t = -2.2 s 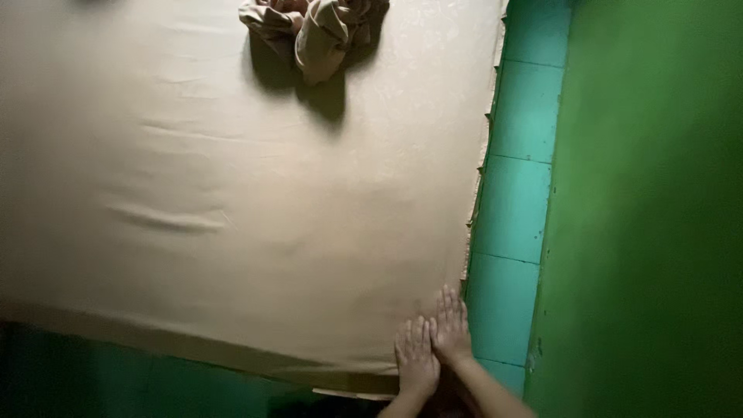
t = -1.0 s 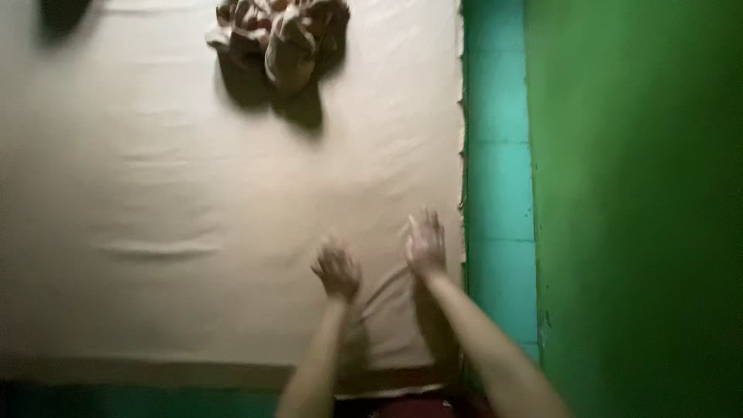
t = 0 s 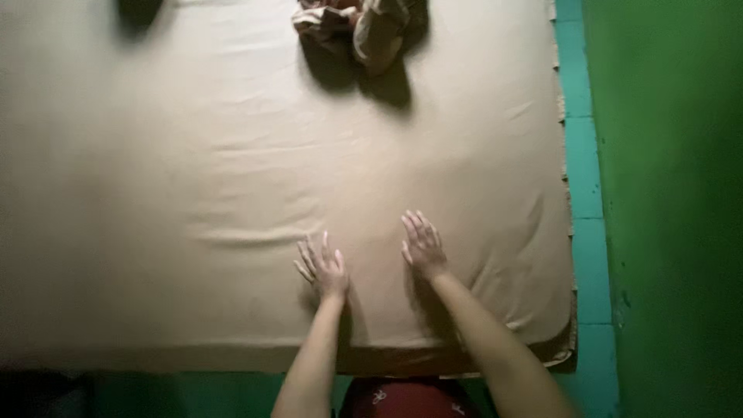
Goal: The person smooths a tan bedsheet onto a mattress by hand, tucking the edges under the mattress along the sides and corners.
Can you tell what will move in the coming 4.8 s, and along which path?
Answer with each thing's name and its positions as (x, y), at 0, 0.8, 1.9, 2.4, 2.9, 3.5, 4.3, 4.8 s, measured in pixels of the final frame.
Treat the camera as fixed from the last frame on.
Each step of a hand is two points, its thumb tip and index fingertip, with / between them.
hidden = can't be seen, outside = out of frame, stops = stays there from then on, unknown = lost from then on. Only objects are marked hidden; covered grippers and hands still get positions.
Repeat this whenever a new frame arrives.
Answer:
tan bedsheet: (290, 186) (268, 184) (254, 191) (254, 185) (248, 197) (256, 192) stops
left hand: (340, 256)/(328, 237) (301, 265)/(284, 247) (279, 266)/(262, 243) (309, 296)/(308, 278) (319, 332)/(323, 309) (309, 309)/(296, 277) (307, 323)/(307, 292) (266, 299)/(243, 285)
right hand: (409, 245)/(410, 223) (352, 257)/(350, 235) (351, 251)/(364, 230) (330, 284)/(328, 268) (329, 316)/(330, 292) (327, 304)/(342, 278) (303, 315)/(309, 290) (344, 286)/(364, 263)

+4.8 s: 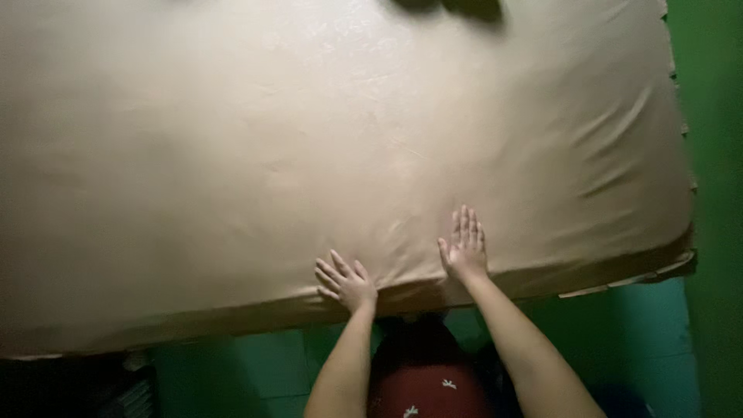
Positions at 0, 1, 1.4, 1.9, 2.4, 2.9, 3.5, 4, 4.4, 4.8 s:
left hand: (355, 264)/(329, 254) (393, 240)/(384, 218) (414, 251)/(403, 225) (386, 210)/(368, 185) (414, 248)/(408, 227) (397, 257)/(382, 233) (369, 246)/(354, 223) (341, 234)/(326, 213) (373, 275)/(354, 255) (336, 235)/(316, 216)
right hand: (440, 239)/(460, 211) (427, 229)/(433, 207) (438, 220)/(454, 195) (427, 202)/(439, 173) (445, 222)/(463, 201) (432, 248)/(442, 220) (399, 238)/(404, 210) (402, 222)/(404, 193) (384, 271)/(383, 241) (401, 220)/(412, 193)

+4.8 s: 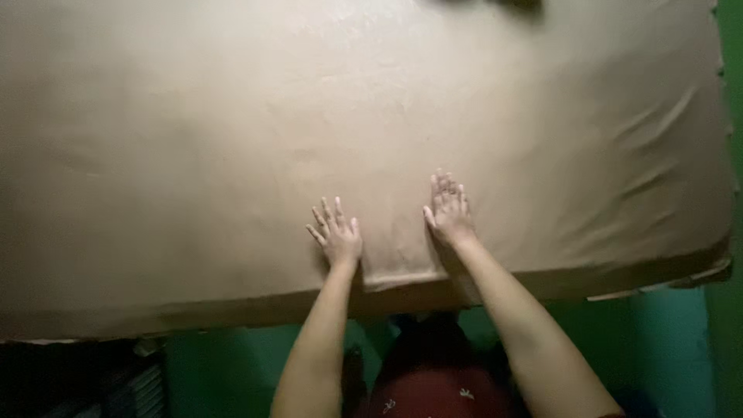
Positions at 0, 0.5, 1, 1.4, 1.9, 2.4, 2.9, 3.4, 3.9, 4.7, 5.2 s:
tan bedsheet: (358, 153) (351, 150) (353, 147) (354, 150) (358, 138) (383, 129) (432, 127) (441, 130) (446, 113) (475, 129) (468, 129)
left hand: (356, 222)/(335, 201) (397, 273)/(388, 248) (404, 234)/(390, 218) (415, 213)/(400, 187) (442, 262)/(438, 251) (481, 220)/(477, 196) (549, 213)/(544, 195) (642, 266)/(649, 239) (646, 270)/(639, 239) (699, 189)/(691, 160) (733, 216)/(718, 179)
right hand: (424, 210)/(438, 181) (417, 261)/(420, 231) (420, 261)/(415, 244) (442, 212)/(449, 183) (449, 261)/(446, 251) (521, 217)/(534, 186) (568, 200)/(582, 170) (661, 208)/(695, 183) (665, 207)/(698, 182) (711, 141)/(715, 131) (683, 161)/(671, 153)

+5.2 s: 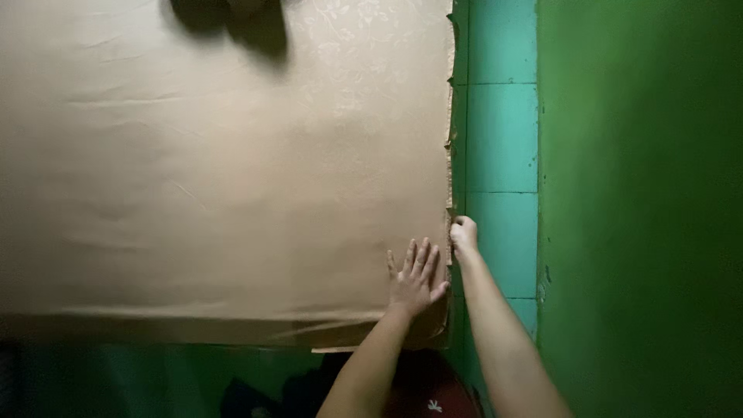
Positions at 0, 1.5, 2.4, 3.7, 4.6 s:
tan bedsheet: (223, 168) (212, 168) (193, 165) (145, 158) (161, 180)
left hand: (446, 283)/(438, 247) (371, 254)/(357, 225) (342, 279)/(327, 256) (257, 260)/(245, 234) (263, 250)/(246, 227)
right hand: (452, 223)/(449, 213) (404, 238)/(425, 217) (379, 257)/(396, 233) (339, 253)/(355, 230) (342, 241)/(358, 218)

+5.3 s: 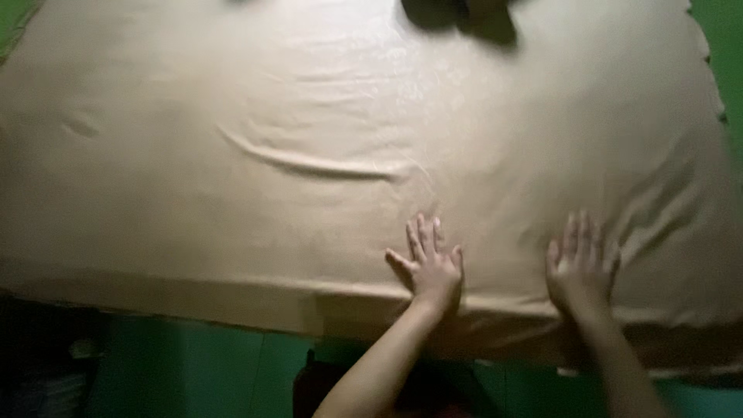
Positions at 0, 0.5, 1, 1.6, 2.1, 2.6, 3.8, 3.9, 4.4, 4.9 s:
tan bedsheet: (362, 163) (349, 166) (343, 164) (337, 161) (333, 161) (329, 164) (317, 158) (319, 157) (310, 165) (327, 167)
left hand: (454, 248)/(432, 222) (451, 268)/(442, 233) (405, 180)/(390, 149) (364, 238)/(354, 218) (345, 240)/(317, 215) (336, 192)/(317, 167) (268, 203)/(237, 196) (284, 186)/(259, 174) (252, 203)/(226, 191) (310, 179)/(283, 163)
right hand: (551, 245)/(576, 216) (542, 258)/(575, 234) (446, 171)/(461, 151) (390, 239)/(372, 218) (374, 249)/(359, 225) (369, 185)/(373, 150) (319, 239)/(312, 224) (322, 207)/(320, 197) (311, 233)/(301, 206) (347, 192)/(343, 159)

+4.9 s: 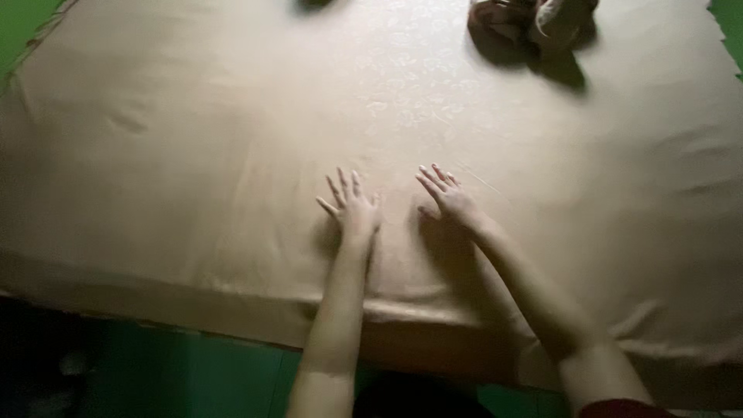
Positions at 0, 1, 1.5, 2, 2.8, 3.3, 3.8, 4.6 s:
tan bedsheet: (395, 188) (406, 190) (413, 190) (408, 191) (415, 190) (415, 195) (416, 186) (439, 178)
left hand: (374, 197)/(347, 178) (450, 237)/(434, 204) (463, 318)/(451, 268) (460, 236)/(445, 203) (500, 250)/(492, 218) (527, 248)/(514, 223) (587, 344)/(604, 323) (658, 342)/(659, 298)
right hand: (415, 215)/(413, 183) (475, 231)/(477, 199) (482, 297)/(470, 287) (476, 244)/(479, 214) (501, 238)/(510, 209) (553, 224)/(564, 204) (671, 266)/(709, 253) (685, 299)/(720, 282)

